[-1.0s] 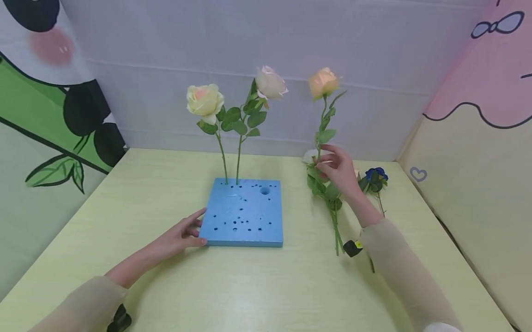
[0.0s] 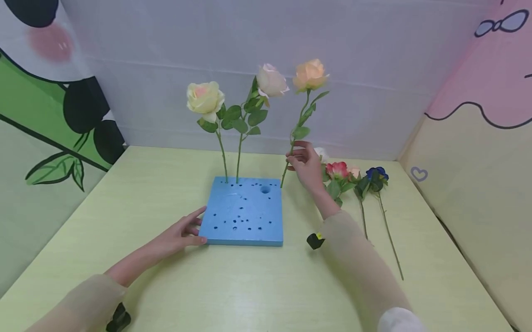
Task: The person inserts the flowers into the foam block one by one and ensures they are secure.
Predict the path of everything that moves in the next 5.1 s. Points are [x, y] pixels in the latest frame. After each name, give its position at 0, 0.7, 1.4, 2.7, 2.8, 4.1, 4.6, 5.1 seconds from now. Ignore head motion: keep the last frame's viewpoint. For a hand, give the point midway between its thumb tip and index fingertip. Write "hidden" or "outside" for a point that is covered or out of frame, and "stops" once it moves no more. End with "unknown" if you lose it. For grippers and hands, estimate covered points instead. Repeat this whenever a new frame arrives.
peach rose: [300, 122] [294, 122] [278, 124] [266, 125] [265, 125] stops
right hand: [283, 150] [274, 151] [261, 150] [253, 152] [252, 152] [251, 160] stops

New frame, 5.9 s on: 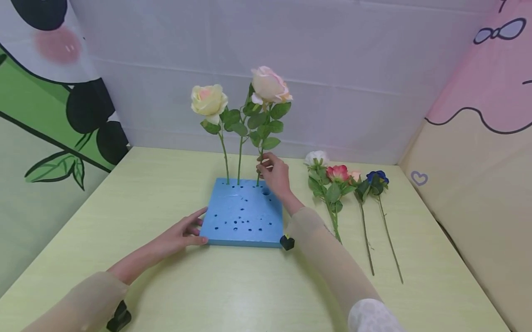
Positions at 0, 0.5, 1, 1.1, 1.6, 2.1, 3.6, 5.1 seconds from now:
right hand: [250, 163] [250, 164] [250, 164] [250, 164] [255, 160] [266, 159] [312, 189] [316, 207]

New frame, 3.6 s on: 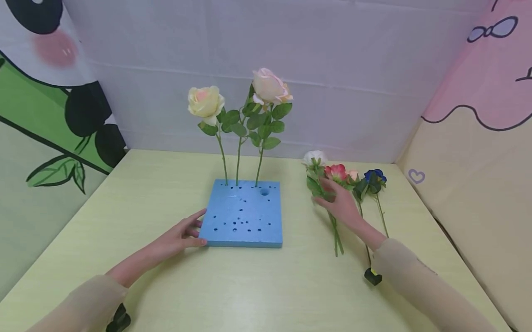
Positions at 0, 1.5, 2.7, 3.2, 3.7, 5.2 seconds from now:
white rose: [319, 189] [320, 193] [316, 196] [313, 198] [312, 198] [313, 152]
right hand: [310, 188] [314, 207] [314, 205] [312, 209] [309, 210] [299, 177]

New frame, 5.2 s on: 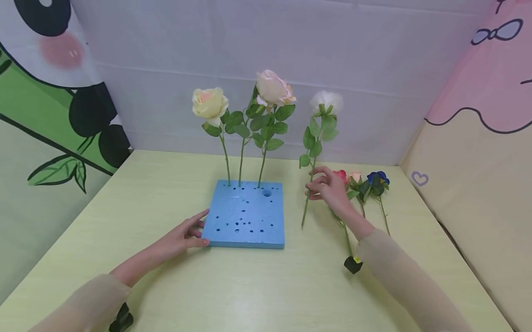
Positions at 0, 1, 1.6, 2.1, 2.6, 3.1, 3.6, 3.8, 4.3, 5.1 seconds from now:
white rose: [316, 153] [307, 128] [300, 124] [297, 123] [296, 122] [293, 122] [295, 123] [292, 123] [289, 124] [286, 126]
right hand: [302, 178] [289, 161] [282, 155] [279, 154] [278, 154] [277, 153] [276, 155] [275, 156] [274, 159] [271, 163]

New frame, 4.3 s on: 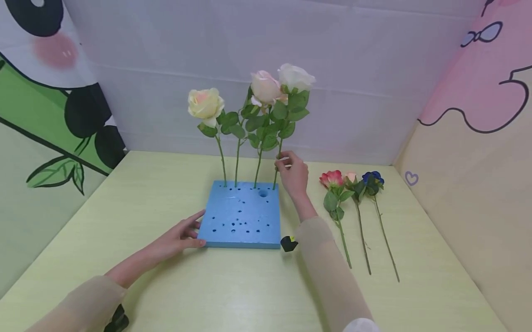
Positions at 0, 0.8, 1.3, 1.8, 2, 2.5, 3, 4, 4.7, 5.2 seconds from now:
right hand: [269, 159] [267, 163] [267, 164] [267, 166] [267, 167] [266, 168] [266, 169] [283, 162] [306, 182] [331, 196]

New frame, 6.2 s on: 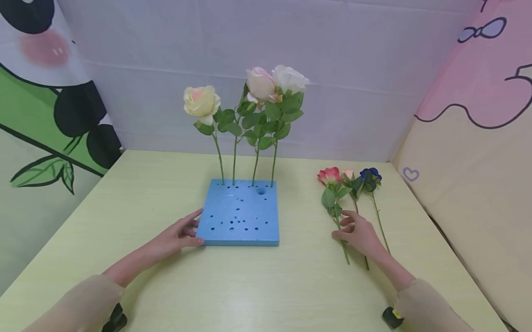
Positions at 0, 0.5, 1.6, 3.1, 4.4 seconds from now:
red rose: [335, 210] [333, 210] [333, 187] [277, 144] [220, 148]
right hand: [330, 221] [327, 224] [325, 206] [265, 180] [212, 179]

